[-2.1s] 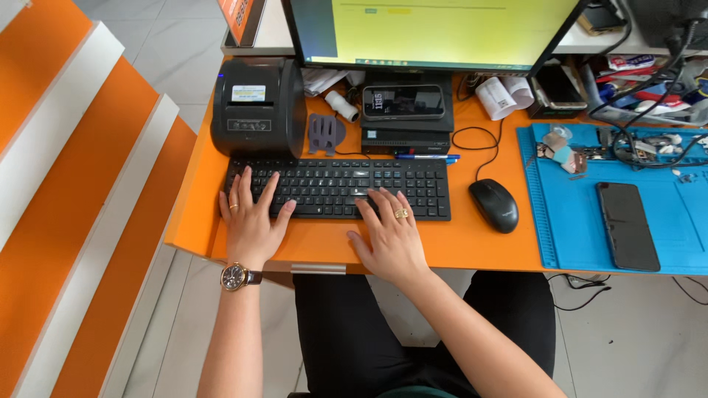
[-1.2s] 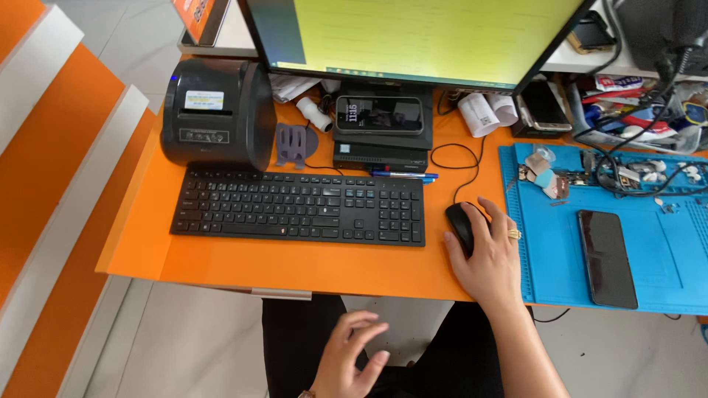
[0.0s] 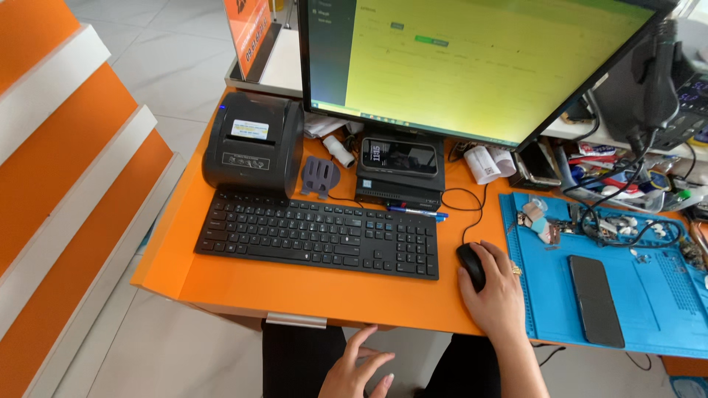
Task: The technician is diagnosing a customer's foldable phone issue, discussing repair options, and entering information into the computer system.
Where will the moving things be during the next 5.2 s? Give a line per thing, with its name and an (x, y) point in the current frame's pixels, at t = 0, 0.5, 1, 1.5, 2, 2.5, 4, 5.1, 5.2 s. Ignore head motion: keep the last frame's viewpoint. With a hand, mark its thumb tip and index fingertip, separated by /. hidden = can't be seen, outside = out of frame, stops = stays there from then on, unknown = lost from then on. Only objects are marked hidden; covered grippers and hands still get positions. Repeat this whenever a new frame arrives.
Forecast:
black wired mouse: (473, 268) (475, 267) (475, 271) (478, 269) (460, 273) (478, 275) (486, 268) (495, 275) (492, 274)
left hand: (390, 378)/(393, 361) (360, 352)/(364, 337) (370, 365)/(368, 344) (367, 362)/(370, 340) (357, 360)/(359, 340) (371, 367)/(368, 347) (374, 364)/(373, 343) (377, 356)/(376, 345) (376, 356)/(373, 343)
right hand: (462, 275)/(472, 249) (464, 277)/(476, 259) (465, 278)/(473, 254) (467, 276)/(476, 252) (454, 278)/(460, 257) (464, 283)/(473, 256) (474, 275)/(480, 254) (473, 278)/(493, 246) (473, 277)/(490, 247)

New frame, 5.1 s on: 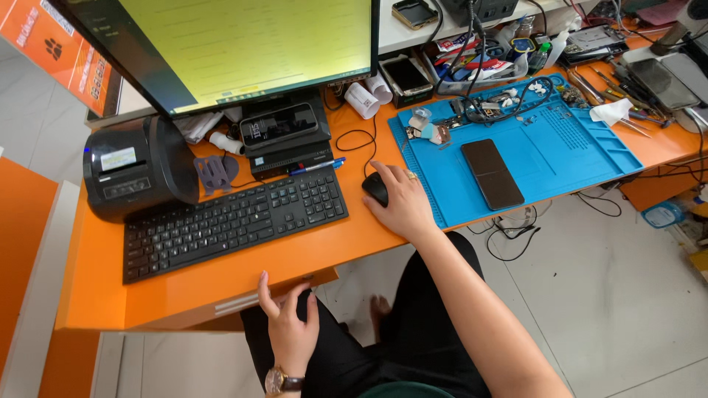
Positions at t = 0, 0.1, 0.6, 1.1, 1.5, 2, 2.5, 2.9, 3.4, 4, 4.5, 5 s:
left hand: (314, 301)/(310, 292) (315, 301)/(309, 292) (315, 306)/(309, 298) (311, 312)/(305, 302) (316, 309)/(304, 297) (272, 279)/(274, 276) (284, 231)/(259, 209) (283, 236)/(263, 214) (274, 234)/(262, 213) (283, 237)/(265, 215) (283, 239)/(264, 219) (278, 251)/(255, 234)
right hand: (365, 201)/(372, 167) (366, 201)/(373, 169) (367, 202)/(372, 173) (362, 195)/(366, 171) (365, 198)/(364, 169) (366, 198)/(369, 172) (372, 193)/(378, 170) (375, 192)/(379, 172) (371, 195)/(373, 173) (373, 199)/(376, 175) (368, 202)/(373, 176) (474, 167)/(488, 152)

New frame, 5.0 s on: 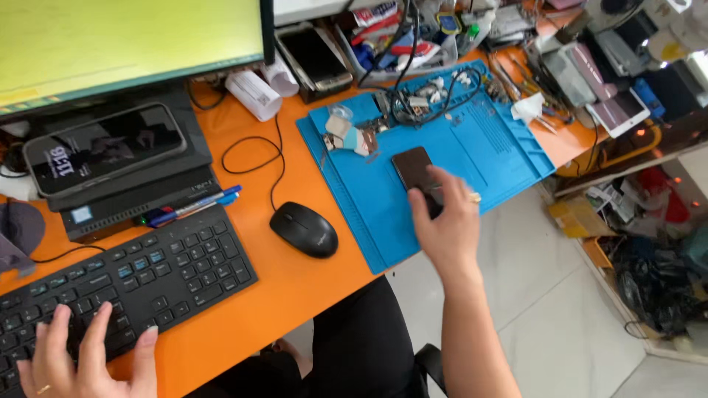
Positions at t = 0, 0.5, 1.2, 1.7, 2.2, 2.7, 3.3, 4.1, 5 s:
black foldable phone: (418, 180) (425, 191) (453, 163) (454, 163) (455, 155) (453, 157) (448, 162) (442, 165) (442, 158)
left hand: (153, 336)/(107, 318) (148, 333)/(106, 318) (147, 331)/(112, 313) (145, 332)/(114, 314) (151, 333)/(120, 314) (153, 336)/(122, 316) (151, 339)/(121, 319) (140, 332)/(116, 320) (128, 333)/(112, 323)
right hand: (415, 196)/(428, 174) (414, 200)/(445, 179) (475, 174)/(470, 153) (475, 175)/(475, 155) (437, 173)/(477, 148) (444, 175)/(473, 149) (443, 176)/(472, 152) (443, 172)/(456, 150) (455, 165)/(459, 147)

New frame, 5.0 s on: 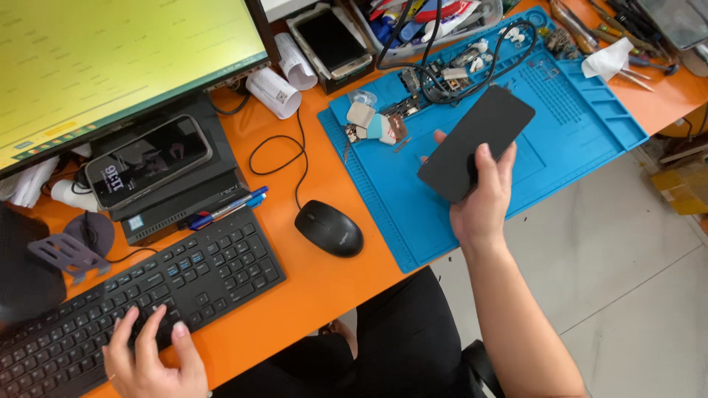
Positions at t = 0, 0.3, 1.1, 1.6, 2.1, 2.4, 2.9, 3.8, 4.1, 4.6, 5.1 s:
black foldable phone: (477, 144) (487, 158) (492, 151) (482, 159) (498, 169) (493, 165) (496, 164) (494, 165) (480, 165) (443, 138) hidden
left hand: (176, 328)/(165, 318) (170, 331)/(163, 319) (488, 235)/(485, 173) (472, 243)/(475, 185) (487, 246)/(482, 183) (487, 240)/(479, 180) (485, 237)/(477, 177) (485, 237)/(480, 178) (467, 216)/(432, 155) (396, 277)/(349, 208) (211, 350)/(167, 325)
right hand: (490, 153)/(499, 127) (538, 172)/(476, 140) (519, 170)/(485, 131) (514, 170)/(474, 136) (533, 178)/(479, 151) (528, 169)/(467, 145) (530, 174)/(487, 139) (529, 172)/(484, 138) (513, 167)/(470, 145) (470, 132)/(437, 111) (379, 331)/(334, 326)

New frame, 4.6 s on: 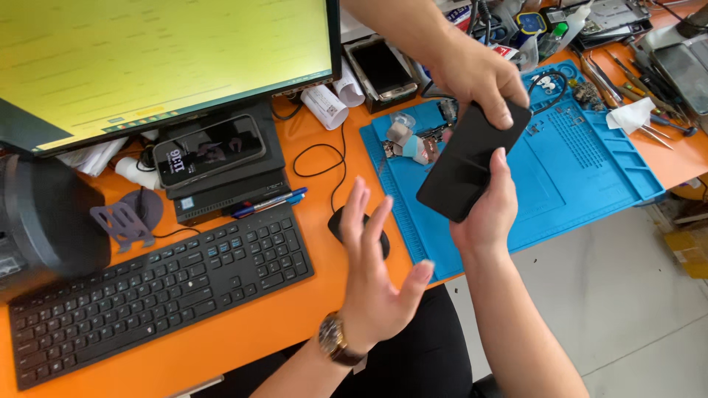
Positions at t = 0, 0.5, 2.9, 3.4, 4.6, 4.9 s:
left hand: (425, 267)/(390, 203) (234, 322)/(199, 293) (310, 282)/(305, 254) (248, 308)/(187, 274) (61, 270)/outside (80, 266)/outside
right hand: (499, 155)/(470, 134) (397, 322)/(353, 315) unknown

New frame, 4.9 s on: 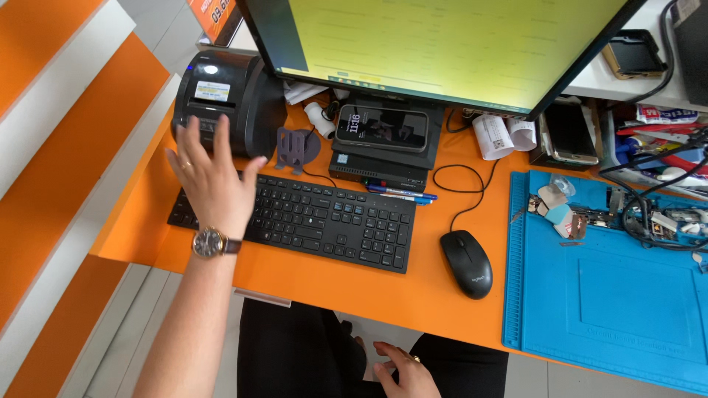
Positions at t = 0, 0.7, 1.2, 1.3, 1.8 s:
left hand: (265, 162)/(230, 127) (417, 286)/(401, 232) (412, 271)/(406, 233) (411, 271)/(402, 233) (413, 270)/(400, 230)

